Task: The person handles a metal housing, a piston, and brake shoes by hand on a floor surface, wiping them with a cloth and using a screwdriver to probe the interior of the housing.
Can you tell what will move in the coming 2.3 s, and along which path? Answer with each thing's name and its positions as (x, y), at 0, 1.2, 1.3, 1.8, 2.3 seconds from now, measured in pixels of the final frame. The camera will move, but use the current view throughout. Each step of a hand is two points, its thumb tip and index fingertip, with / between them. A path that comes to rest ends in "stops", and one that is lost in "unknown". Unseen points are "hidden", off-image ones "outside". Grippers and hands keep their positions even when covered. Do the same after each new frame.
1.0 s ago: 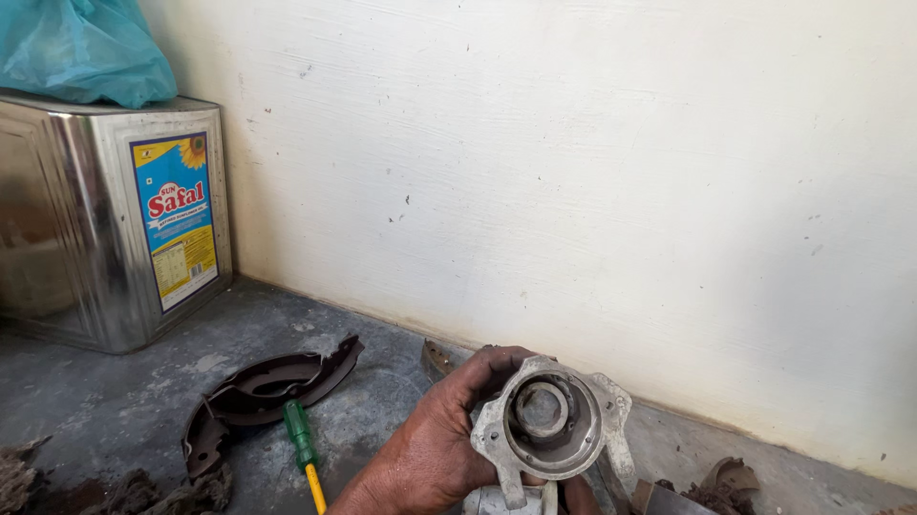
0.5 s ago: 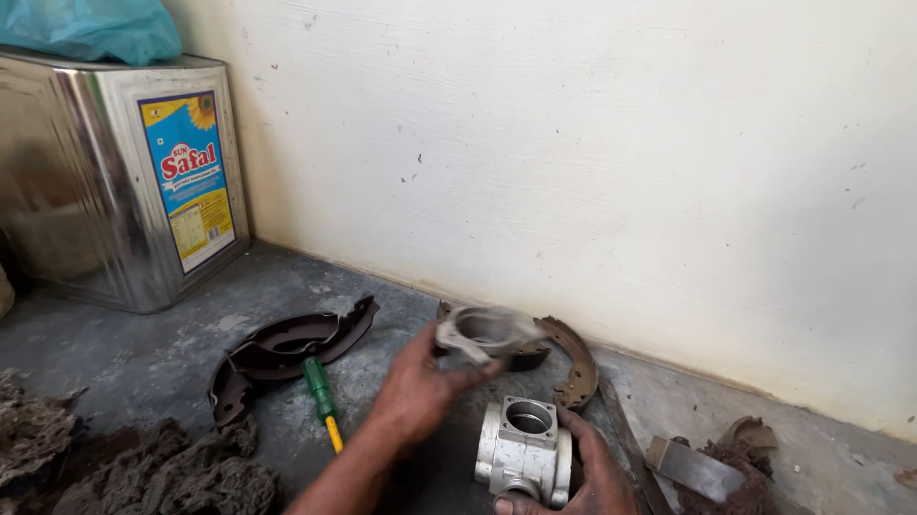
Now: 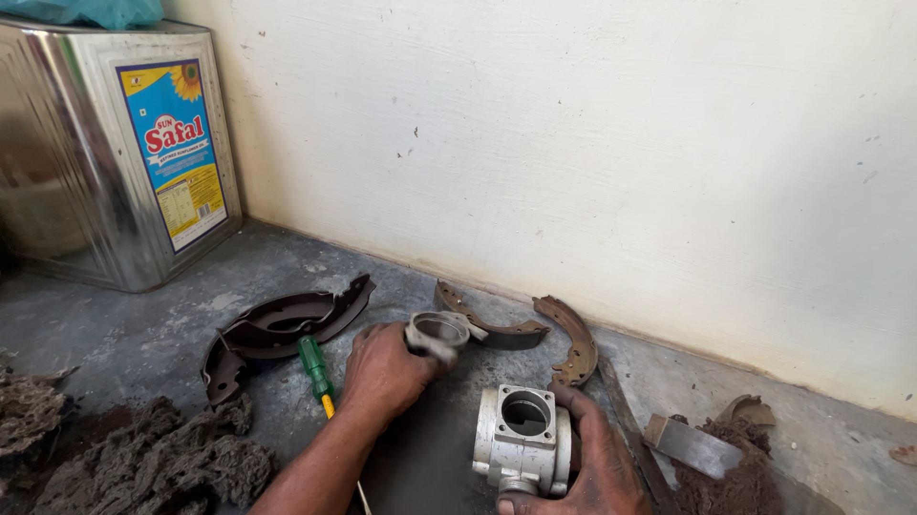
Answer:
silver metal housing with square port: (523, 439) (528, 454) (536, 458) (540, 454) (525, 449)
small reddish abrasive strip: hidden hidden hidden (647, 436) (557, 400)
left hand: (451, 363)/(417, 341) (535, 493)/(531, 406) (542, 497)/(537, 409) (541, 500)/(529, 396) (547, 499)/(540, 397)
right hand: (504, 489)/(562, 380) (588, 435)/(605, 442) (594, 439)/(612, 444) (625, 427)/(627, 412) (550, 436)/(545, 405)

